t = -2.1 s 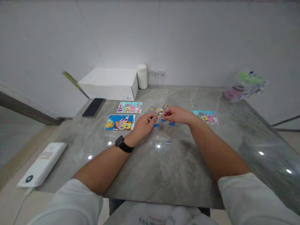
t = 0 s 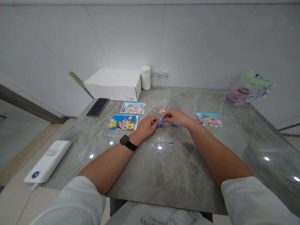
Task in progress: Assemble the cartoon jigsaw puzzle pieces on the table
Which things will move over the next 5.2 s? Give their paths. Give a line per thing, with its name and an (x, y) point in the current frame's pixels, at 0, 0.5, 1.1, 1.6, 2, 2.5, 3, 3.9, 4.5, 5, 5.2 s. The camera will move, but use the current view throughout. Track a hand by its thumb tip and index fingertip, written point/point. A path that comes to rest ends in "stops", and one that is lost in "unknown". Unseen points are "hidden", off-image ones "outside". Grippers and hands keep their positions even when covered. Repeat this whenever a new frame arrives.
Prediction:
blue jigsaw piece: (162, 121) (160, 120) (160, 122) (161, 122) (158, 119) (160, 120) (153, 121) (153, 126) stops
left hand: (158, 122)/(159, 123) (154, 116)/(156, 120) (158, 119)/(158, 122) (159, 121)/(158, 124) (157, 118)/(156, 121) (158, 123)/(162, 118) (152, 123)/(154, 120) (152, 128)/(154, 126) (154, 128)/(155, 126) (151, 127)/(155, 127) (152, 128)/(157, 129)
right hand: (164, 121)/(162, 121) (162, 120)/(161, 120) (162, 121)/(161, 120) (161, 120)/(161, 118) (160, 118)/(161, 120) (162, 119)/(163, 122) (163, 121)/(162, 121) (159, 127)/(157, 126) stops

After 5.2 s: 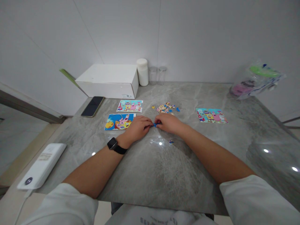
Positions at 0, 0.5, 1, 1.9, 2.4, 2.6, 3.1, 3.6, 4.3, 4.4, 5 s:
left hand: (150, 126)/(155, 128) (150, 125)/(154, 124) (152, 126)/(155, 126) (150, 112)/(152, 110) (159, 100)/(161, 98) (159, 106)/(160, 105) (161, 109)/(163, 110) (159, 105)/(159, 107) (163, 102)/(162, 105) (163, 102)/(162, 105) (163, 105)/(162, 107)
right hand: (157, 126)/(156, 124) (162, 123)/(160, 122) (161, 125)/(159, 124) (188, 96)/(185, 96) (184, 99)/(182, 99) (178, 104)/(176, 104) (167, 110)/(164, 108) (166, 110)/(164, 108) (166, 102)/(166, 106) (166, 102)/(166, 106) (165, 105)/(164, 108)

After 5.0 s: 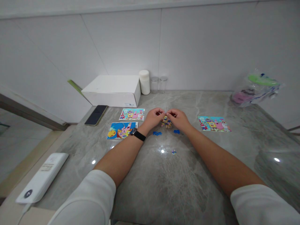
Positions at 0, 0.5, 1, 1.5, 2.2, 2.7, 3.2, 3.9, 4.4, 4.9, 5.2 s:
blue jigsaw piece: (166, 113) (166, 114) (165, 114) (166, 114) (166, 115) (166, 116) (170, 118) (167, 139) (164, 139) (163, 144) (165, 140)
multicolored jigsaw piece: (165, 114) (164, 114) (164, 114) (164, 114) (165, 114) (162, 113) (162, 123) (163, 142) (160, 141) (161, 144) (162, 142)
left hand: (165, 114)/(164, 115) (164, 112)/(163, 116) (165, 112)/(163, 115) (165, 112)/(163, 115) (166, 112)/(165, 116) (161, 108)/(162, 113) (178, 137)/(176, 144) (166, 143)/(163, 143) (162, 139)/(159, 142) (164, 142)/(160, 144) (164, 141)/(162, 143)
right hand: (167, 114)/(166, 116) (166, 115)/(166, 118) (166, 115)/(167, 117) (168, 112)/(167, 117) (167, 114)/(168, 117) (167, 114)/(168, 117) (171, 116)/(172, 120) (168, 137)/(169, 142) (168, 139)/(166, 142) (165, 145)/(166, 147) (167, 141)/(167, 144)

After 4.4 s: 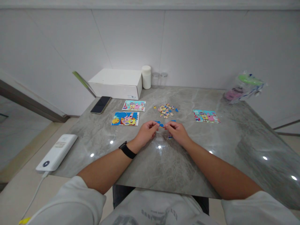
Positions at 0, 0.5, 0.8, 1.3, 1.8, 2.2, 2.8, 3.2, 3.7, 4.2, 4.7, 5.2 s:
blue jigsaw piece: (162, 126) (161, 129) (163, 126) (163, 127) (163, 126) (163, 126) (163, 126) (163, 127) (169, 121) (168, 122) (166, 123) (166, 124)
multicolored jigsaw piece: (158, 126) (160, 129) (161, 127) (161, 128) (161, 127) (161, 127) (160, 127) (160, 128) (162, 133) hidden hidden hidden
left hand: (160, 124)/(158, 128) (162, 127)/(159, 130) (162, 126)/(160, 129) (164, 129)/(160, 130) (163, 128)/(161, 130) (163, 128)/(161, 130) (162, 128)/(160, 130) (163, 128)/(161, 131) (163, 133)/(164, 133) (168, 145)/(173, 141) (163, 141)/(164, 141) (162, 138)/(162, 138)
right hand: (165, 125)/(164, 129) (162, 130)/(164, 132) (164, 127)/(165, 130) (164, 127)/(164, 131) (164, 127)/(165, 130) (163, 127)/(164, 130) (164, 130)/(162, 124) (164, 129)/(162, 126) (170, 123)/(169, 119) (169, 124)/(168, 120) (167, 125)/(167, 121) (166, 126)/(165, 123)

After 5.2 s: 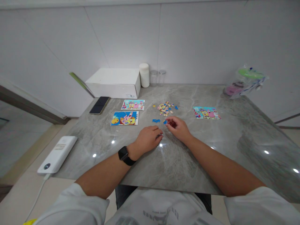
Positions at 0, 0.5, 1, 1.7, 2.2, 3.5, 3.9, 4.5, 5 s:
blue jigsaw piece: (165, 122) (165, 123) (165, 123) (162, 125) (163, 126) (162, 125) (163, 125) (172, 116) (176, 132)
multicolored jigsaw piece: hidden hidden (154, 125) (159, 126) stops
left hand: (162, 137)/(162, 136) (162, 138)/(162, 137) (158, 125)/(158, 125) (161, 127)/(159, 130) (163, 128)/(161, 131) (161, 126)/(159, 129) (161, 126)/(160, 129) (158, 127)/(160, 127) (158, 128)/(160, 127)
right hand: (166, 125)/(165, 121) (166, 125)/(165, 121) (165, 126)/(164, 122) (164, 125)/(163, 123) (163, 127)/(166, 130) (165, 128)/(163, 125) (163, 128)/(162, 125) (173, 118)/(173, 117) (178, 133)/(176, 131)

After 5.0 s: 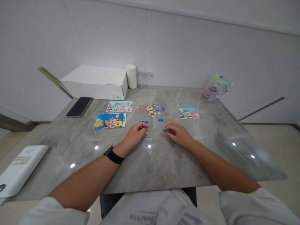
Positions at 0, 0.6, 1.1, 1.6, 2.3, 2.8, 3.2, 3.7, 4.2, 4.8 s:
blue jigsaw piece: (163, 109) (163, 109) (163, 109) (163, 109) (160, 109) (146, 114) (143, 120) (142, 119) (143, 119) (156, 117)
multicolored jigsaw piece: (147, 129) (147, 128) (147, 128) (147, 127) (147, 128) (143, 121) (141, 121) (141, 122) (141, 122) (143, 124)
left hand: (147, 130)/(149, 128) (147, 128)/(148, 128) (148, 127)/(148, 128) (147, 127)/(148, 128) (148, 128)/(148, 129) (144, 119)/(142, 121) (143, 120)/(141, 123) (143, 120)/(141, 124) (144, 120)/(141, 124) (144, 123)/(143, 126)
right hand: (166, 133)/(164, 131) (168, 134)/(166, 133) (171, 126)/(169, 124) (162, 106)/(160, 106) (162, 110)/(161, 110) (146, 114)/(146, 113) (144, 119)/(144, 119) (144, 116)/(144, 116) (143, 117)/(146, 120) (157, 115)/(159, 118)

